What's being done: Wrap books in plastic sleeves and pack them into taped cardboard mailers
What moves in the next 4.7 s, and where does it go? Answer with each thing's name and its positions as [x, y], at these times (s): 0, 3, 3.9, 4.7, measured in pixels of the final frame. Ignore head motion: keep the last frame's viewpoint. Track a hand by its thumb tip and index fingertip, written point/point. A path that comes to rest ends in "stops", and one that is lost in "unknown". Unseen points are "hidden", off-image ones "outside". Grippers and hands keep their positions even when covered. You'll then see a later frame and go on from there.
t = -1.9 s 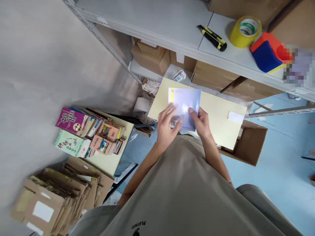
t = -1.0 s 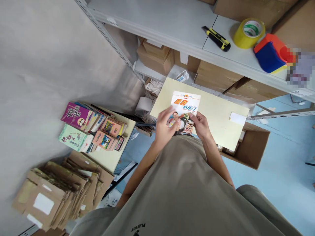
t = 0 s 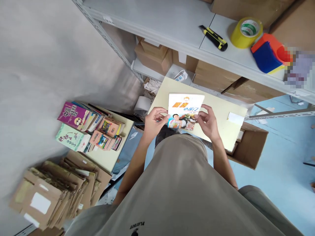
small illustrated paperback book: [185, 111] hidden hidden [171, 93]
white foam wrapping sheet: hidden [158, 109] [159, 109] [143, 98]
left hand: [170, 115]/[167, 112] [161, 112]/[161, 110] [161, 113]/[161, 111] [142, 102]/[144, 101]
right hand: [194, 115]/[195, 106] [158, 107]/[159, 108] [158, 107]/[160, 107] [142, 91]/[143, 94]

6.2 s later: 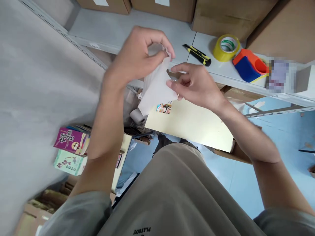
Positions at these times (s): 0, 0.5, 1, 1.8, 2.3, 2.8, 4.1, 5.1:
small illustrated paperback book: [165, 106] [165, 106] [165, 106] [165, 106] [165, 106] [165, 106] [166, 102] [210, 120]
white foam wrapping sheet: [157, 85] [239, 98] [210, 117] [190, 121] [187, 124] [187, 125] [180, 123] [180, 123]
left hand: [171, 53]/[175, 60] [279, 2]/[227, 68] [175, 97]/[167, 90] [174, 117]/[164, 112] [178, 125]/[171, 116] [176, 128]/[170, 117] [161, 103]/[160, 104] [205, 119]/[199, 121]
right hand: [165, 82]/[169, 76] [247, 78]/[255, 102] [249, 121]/[247, 125] [227, 129]/[228, 133] [221, 136]/[223, 139] [201, 134]/[201, 131] [169, 115]/[168, 114] unknown

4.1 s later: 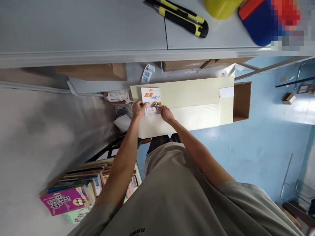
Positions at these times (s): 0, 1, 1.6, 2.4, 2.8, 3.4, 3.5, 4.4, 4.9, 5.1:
small illustrated paperback book: [152, 100] [220, 106] [220, 103] [205, 102] [205, 102] [202, 99] [201, 99] [201, 103] stops
white foam wrapping sheet: [180, 119] [180, 119] [183, 111] [185, 111] [188, 109] [178, 113] stops
left hand: [146, 103]/[145, 105] [210, 109]/[202, 111] [211, 106]/[203, 108] [198, 105]/[197, 108] [196, 106]/[196, 106] [203, 101]/[200, 104] [204, 101]/[200, 103] [198, 103]/[198, 104] [197, 105]/[197, 105] [200, 103]/[198, 102]

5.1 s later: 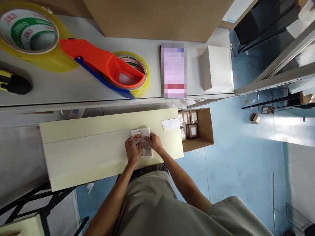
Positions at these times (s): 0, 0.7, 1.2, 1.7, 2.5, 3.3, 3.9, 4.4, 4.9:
small illustrated paperback book: [141, 142] [139, 142] [128, 150] [127, 147] [124, 148] stops
white foam wrapping sheet: [98, 159] [93, 160] [90, 159] [87, 158] [39, 181] [39, 181] [39, 181] [52, 173] [55, 170]
yellow and black utility knife: [12, 83] [12, 83] [12, 83] [12, 83] [12, 83] outside [120, 156] [115, 144] [114, 144]
left hand: [140, 141]/[139, 140] [144, 151]/[146, 143] [127, 156]/[126, 155] [119, 160]/[119, 157] [62, 153]/[68, 144] [78, 159]/[86, 153] [113, 152]/[116, 142] [108, 151]/[114, 139] [107, 151]/[113, 138]
right hand: [146, 138]/[148, 140] [145, 141]/[139, 143] [131, 141]/[126, 141] [121, 139]/[115, 137] [54, 160]/[55, 145] [11, 98]/[12, 81] [118, 163]/[121, 155] [113, 151]/[118, 139] [113, 150]/[117, 138]

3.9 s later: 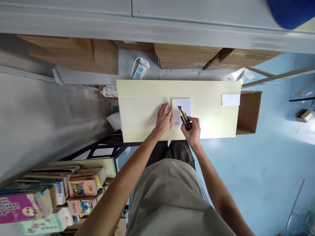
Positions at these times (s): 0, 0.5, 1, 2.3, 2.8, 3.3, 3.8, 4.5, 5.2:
white foam wrapping sheet: [150, 118] [146, 116] [145, 116] [146, 117] [146, 117] [145, 115] [142, 116] stops
yellow and black utility knife: [185, 118] [172, 109] [172, 109] [172, 120] [172, 130] [172, 140] [196, 86] outside outside
left hand: [170, 116]/[172, 108] [165, 115]/[171, 105] [164, 115]/[170, 103] [169, 114]/[171, 102] [172, 116]/[171, 101] [167, 115]/[170, 102] [171, 105]/[175, 95] [166, 103]/[168, 97] unknown
right hand: [183, 125]/[185, 117] [171, 115]/[174, 105] [171, 114]/[173, 104] [172, 127]/[173, 116] [174, 137]/[174, 126] [177, 146]/[173, 134] [191, 103]/[197, 86] [176, 38]/[168, 31] [193, 116]/[194, 116]

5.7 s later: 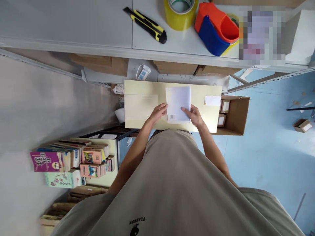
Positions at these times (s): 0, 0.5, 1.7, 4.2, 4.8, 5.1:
small illustrated paperback book: [179, 104] [179, 101] [169, 104] [131, 96] [133, 99] [133, 99]
left hand: [169, 104]/[169, 105] [169, 105]/[164, 110] [157, 109]/[157, 109] [124, 105]/[125, 103] [114, 149]/[117, 149] [103, 184]/[110, 179]
right hand: [182, 107]/[181, 108] [183, 106]/[181, 103] [179, 107]/[176, 111] [138, 99]/[142, 99] [126, 137]/[130, 133] [117, 164]/[122, 157]

